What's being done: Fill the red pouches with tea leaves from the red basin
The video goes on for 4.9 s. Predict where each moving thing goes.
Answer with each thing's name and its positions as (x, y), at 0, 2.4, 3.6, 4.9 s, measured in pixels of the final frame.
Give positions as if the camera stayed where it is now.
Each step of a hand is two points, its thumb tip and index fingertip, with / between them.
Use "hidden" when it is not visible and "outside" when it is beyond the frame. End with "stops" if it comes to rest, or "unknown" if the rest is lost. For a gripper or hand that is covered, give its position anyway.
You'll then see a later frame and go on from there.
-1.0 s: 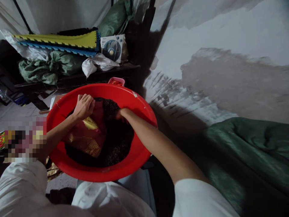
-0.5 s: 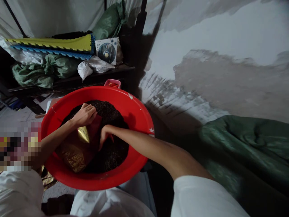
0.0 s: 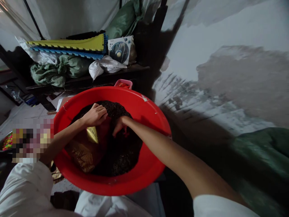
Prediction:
red and gold tea pouch: (89, 141) (92, 131) (96, 138) (99, 132)
left hand: (108, 114)/(105, 117) (89, 97)/(88, 100) (96, 109)/(95, 109) (97, 108)/(98, 108)
right hand: (113, 141)/(116, 136) (105, 104)/(104, 110) (108, 108)/(106, 107) (116, 101)/(115, 103)

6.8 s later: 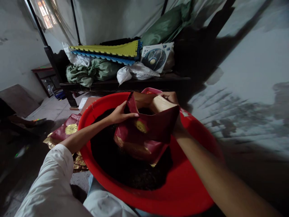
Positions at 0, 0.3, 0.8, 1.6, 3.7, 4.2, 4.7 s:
red and gold tea pouch: (145, 128) (140, 128) (128, 109) (132, 106) (138, 112) (132, 112) (127, 114)
left hand: (138, 116)/(136, 103) (131, 104)/(132, 109) (107, 89)/(110, 94) (107, 88)/(109, 94) (117, 122)/(122, 115) (109, 91)/(104, 85) (109, 86)/(102, 80)
right hand: (156, 103)/(158, 99) (152, 106)/(155, 100) (152, 101)/(143, 101) (157, 97)/(146, 99) (156, 99)/(148, 104) (145, 103)/(138, 107) (138, 106)/(135, 112)

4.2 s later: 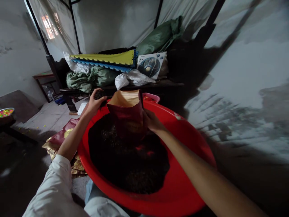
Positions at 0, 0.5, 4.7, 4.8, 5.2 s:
red and gold tea pouch: (129, 118) (124, 120) (134, 121) (134, 121) (134, 119)
left hand: (106, 98)/(102, 93) (106, 94)/(100, 88) (115, 113)/(114, 113) (115, 113)/(115, 114) unknown
right hand: (140, 109)/(134, 113) (134, 111)/(131, 117) unknown

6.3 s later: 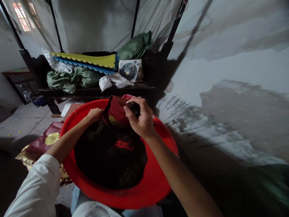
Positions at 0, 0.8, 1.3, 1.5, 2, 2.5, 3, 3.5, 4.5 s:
red and gold tea pouch: (117, 115) (122, 114) (123, 110) (118, 106) (124, 125) (126, 125) (124, 124) stops
left hand: (105, 114)/(106, 112) (110, 116)/(110, 110) (110, 101)/(106, 108) (107, 94)/(102, 102) (119, 104)/(119, 98) (109, 109)/(109, 108) (105, 102)/(105, 103) (109, 104)/(109, 104) (110, 105)/(109, 106)
right hand: (124, 109)/(126, 103) (140, 100)/(132, 97) (130, 108)/(136, 93) (139, 102)/(151, 86) (131, 105)/(131, 103) (137, 107)/(138, 106) (141, 105)/(142, 105) (139, 106)/(140, 104) (139, 106)/(140, 106)

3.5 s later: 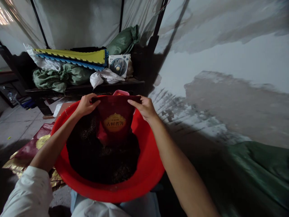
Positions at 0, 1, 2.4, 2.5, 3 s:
red and gold tea pouch: (115, 121) (115, 121) (117, 125) stops
left hand: (100, 102)/(99, 101) (100, 102)/(99, 103) (108, 109)/(110, 108) (108, 109)/(110, 108) (108, 108)/(108, 106)
right hand: (128, 101)/(129, 100) (129, 101)/(129, 101) (114, 108)/(112, 110) (114, 108)/(113, 110) (113, 107)/(111, 106)

